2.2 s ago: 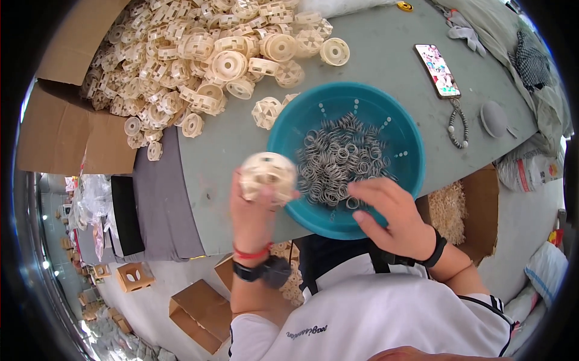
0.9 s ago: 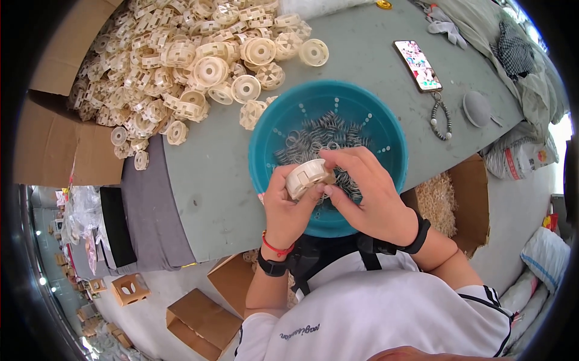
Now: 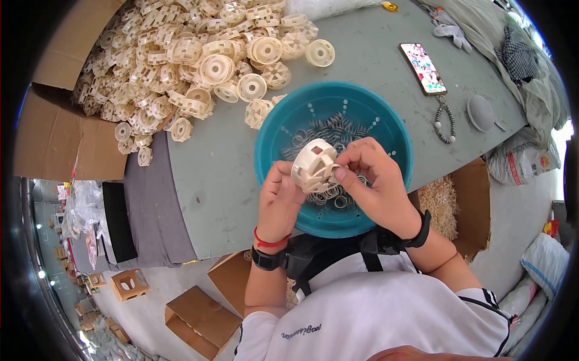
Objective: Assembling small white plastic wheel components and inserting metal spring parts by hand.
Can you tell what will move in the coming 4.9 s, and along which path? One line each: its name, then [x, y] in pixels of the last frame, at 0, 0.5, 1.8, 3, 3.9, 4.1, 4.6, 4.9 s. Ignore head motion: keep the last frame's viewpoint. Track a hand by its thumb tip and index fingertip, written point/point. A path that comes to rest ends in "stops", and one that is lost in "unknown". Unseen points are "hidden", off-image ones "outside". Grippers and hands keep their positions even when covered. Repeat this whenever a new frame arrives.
cream plastic wheel: [313, 164] [262, 196] hidden hidden hidden hidden hidden hidden
cream plastic wheel: [259, 113] [259, 113] [319, 184] [315, 156] hidden hidden hidden hidden
cream plastic wheel: [278, 98] [278, 98] [278, 98] [278, 98] [278, 98] [277, 100] [262, 181] [328, 200]
spoked plastic insert: [326, 178] [408, 162] hidden hidden hidden hidden hidden hidden
spoked plastic insert: hidden hidden [314, 185] [336, 186] hidden hidden hidden hidden
left hand: [302, 181]/[300, 164] [250, 215]/[257, 214] [338, 215]/[303, 157] [317, 179]/[317, 173] [268, 123]/[261, 105] [284, 115]/[280, 98] [284, 202]/[244, 165] [338, 222]/[298, 165]
right hand: [339, 179]/[337, 162] [425, 162]/[425, 155] [336, 201]/[334, 164] [346, 176]/[343, 173] [352, 216]/[345, 204] [348, 216]/[343, 203] [343, 221]/[339, 188] [345, 211]/[340, 170]

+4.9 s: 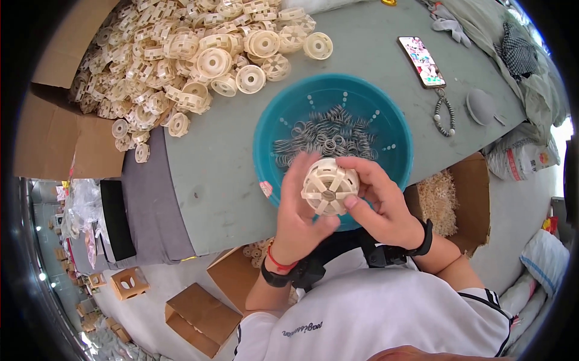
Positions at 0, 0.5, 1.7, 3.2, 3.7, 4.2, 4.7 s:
cream plastic wheel: [329, 187] [328, 172] hidden hidden hidden hidden hidden
cream plastic wheel: [251, 79] [251, 79] [251, 79] [324, 179] [331, 170] [298, 159] [261, 267]
spoked plastic insert: [328, 193] [335, 178] [465, 180] hidden hidden hidden hidden
spoked plastic insert: hidden hidden hidden hidden [339, 173] [385, 149] hidden
left hand: [338, 214]/[297, 155] [338, 186]/[317, 165] [253, 269]/[246, 259] [337, 186]/[315, 159] [308, 179]/[303, 143] [286, 176]/[281, 156] [234, 260]/[232, 249]
right hand: [345, 202]/[340, 160] [348, 189]/[352, 165] [471, 180]/[474, 174] [350, 189]/[345, 164] [354, 165]/[352, 157] [403, 139]/[393, 132] [473, 159]/[478, 146]

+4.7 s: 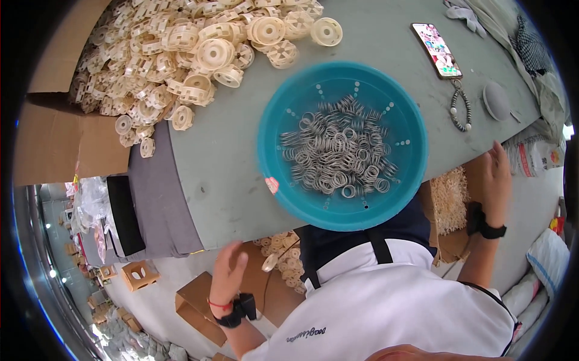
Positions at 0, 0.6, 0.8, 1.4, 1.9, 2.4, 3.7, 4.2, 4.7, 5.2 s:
cream plastic wheel: [228, 76] [226, 79] [225, 106] [329, 191] [337, 176] [320, 167] hidden hidden hidden hidden
cream plastic wheel: hidden hidden hidden [260, 203] [260, 203] [260, 203] [334, 167] [330, 170] [333, 161] [334, 156]
spoked plastic insert: hidden hidden hidden hidden [348, 170] [388, 152] hidden hidden hidden hidden
left hand: [243, 255]/[240, 244] [256, 98]/[242, 87] [237, 126]/[234, 118] [345, 185]/[323, 151] [328, 178]/[326, 159] [302, 172]/[310, 162] [343, 176]/[324, 148] [345, 177]/[328, 157] [346, 174]/[327, 149] [318, 165]/[324, 153]
right hand: [488, 156]/[493, 143] [360, 204]/[360, 193] [363, 204]/[363, 191] [359, 189]/[350, 163] [360, 161]/[358, 154] [412, 142]/[405, 134] [364, 177]/[363, 143] [355, 181]/[352, 164] [353, 176]/[352, 163] [353, 166]/[352, 154]

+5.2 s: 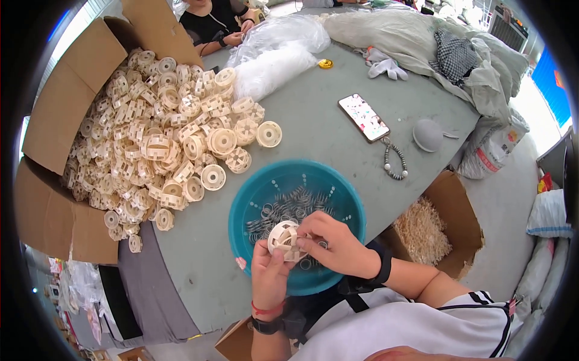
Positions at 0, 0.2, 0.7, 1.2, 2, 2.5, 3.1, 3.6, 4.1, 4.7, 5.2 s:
teal basin of springs: [297, 227] [297, 227] [297, 227] [297, 227] [297, 227] [300, 229] [290, 224] [290, 224] [290, 224] [304, 226] [308, 223]
cream plastic wheel: [286, 240] [287, 243] [270, 241] [243, 250] [264, 347] hidden hidden hidden hidden hidden hidden
cream plastic wheel: hidden hidden hidden hidden hidden hidden hidden hidden [256, 127] [273, 109] [273, 109]
spoked plastic insert: [290, 244] [291, 247] [297, 245] [414, 180] hidden hidden hidden hidden hidden hidden hidden
bunch of cream plastic wheels: hidden hidden hidden hidden [205, 156] [205, 156] [205, 156] [204, 166] [206, 203] stops
left hand: [275, 249]/[280, 238] [268, 245]/[282, 237] [264, 250]/[267, 247] [218, 258]/[233, 244] [250, 341]/[258, 340] [209, 248]/[203, 240] [173, 227]/[164, 226] [169, 231]/[166, 229] [170, 230]/[170, 223] [160, 236]/[164, 227] [254, 283]/[232, 277]
right hand: [302, 243]/[300, 234] [302, 248]/[299, 239] [306, 235]/[306, 230] [424, 186]/[424, 182] [335, 196]/[331, 181] [356, 198]/[349, 176] [260, 101]/[263, 99] [233, 118]/[233, 123] [232, 138]/[232, 151] [341, 180]/[342, 178] [315, 132]/[309, 107]

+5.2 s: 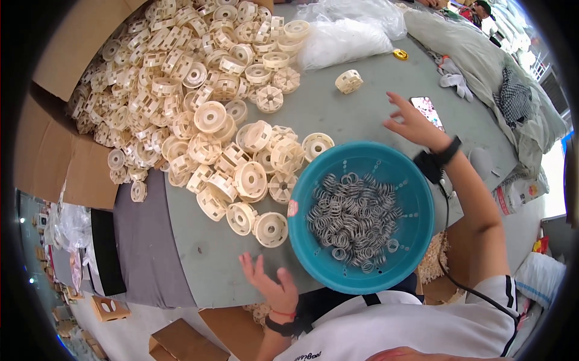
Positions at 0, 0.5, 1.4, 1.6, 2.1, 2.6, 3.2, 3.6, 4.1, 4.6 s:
cream plastic wheel: [348, 81] [381, 88] [365, 245] [366, 243] [363, 243] [359, 234] [359, 219] [291, 304] hidden hidden
cream plastic wheel: [271, 229] [271, 229] [271, 229] [271, 229] [271, 229] [271, 229] [271, 229] [271, 229] [271, 229] [349, 250]
spoked plastic insert: hidden hidden hidden hidden hidden [371, 243] [381, 244] [463, 220] hidden hidden
left hand: [282, 268]/[256, 256] [259, 255]/[239, 244] [372, 252]/[356, 231] [372, 248]/[358, 231] [370, 246]/[354, 232] [370, 245]/[349, 226] [361, 241]/[356, 232] [284, 312]/[283, 311] [277, 254]/[274, 236] [327, 257]/[332, 237]
right hand: [388, 122]/[388, 94] [387, 97]/[382, 78] [388, 254]/[390, 231] [388, 252]/[391, 234] [391, 250]/[391, 231] [381, 255]/[383, 226] [393, 235]/[391, 229] [473, 215]/[474, 208] [437, 219]/[441, 204] [385, 252]/[386, 230]

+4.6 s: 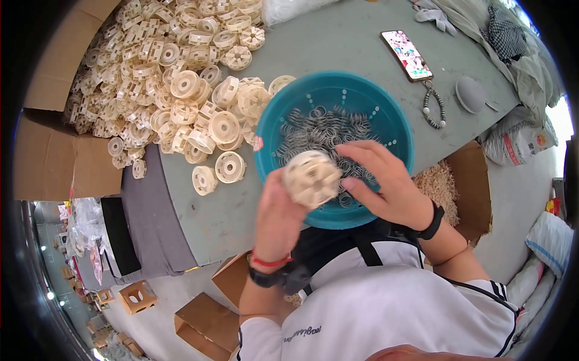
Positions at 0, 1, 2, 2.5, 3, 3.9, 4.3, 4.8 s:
cream plastic wheel: [311, 179] [326, 167] [278, 207] hidden hidden hidden hidden hidden
cream plastic wheel: [230, 167] [230, 167] [230, 167] [230, 167] [263, 185] [324, 166] [311, 150] [250, 268]
spoked plastic insert: [315, 183] [332, 171] [432, 138] hidden hidden hidden hidden hidden
spoked plastic insert: hidden hidden hidden hidden [267, 188] [325, 173] [344, 164] [474, 163]
left hand: [282, 184]/[292, 167] [304, 170]/[310, 167] [272, 229]/[270, 229] [257, 226]/[247, 212] [232, 193]/[248, 178] [331, 187]/[314, 154] [318, 173]/[312, 165] [228, 273]/[236, 263]
right hand: [352, 179]/[346, 152] [348, 164]/[349, 152] [450, 139]/[450, 132] [442, 135]/[444, 119] [369, 182]/[364, 159] [344, 182]/[342, 170] [363, 154]/[360, 147] [485, 159]/[487, 153]

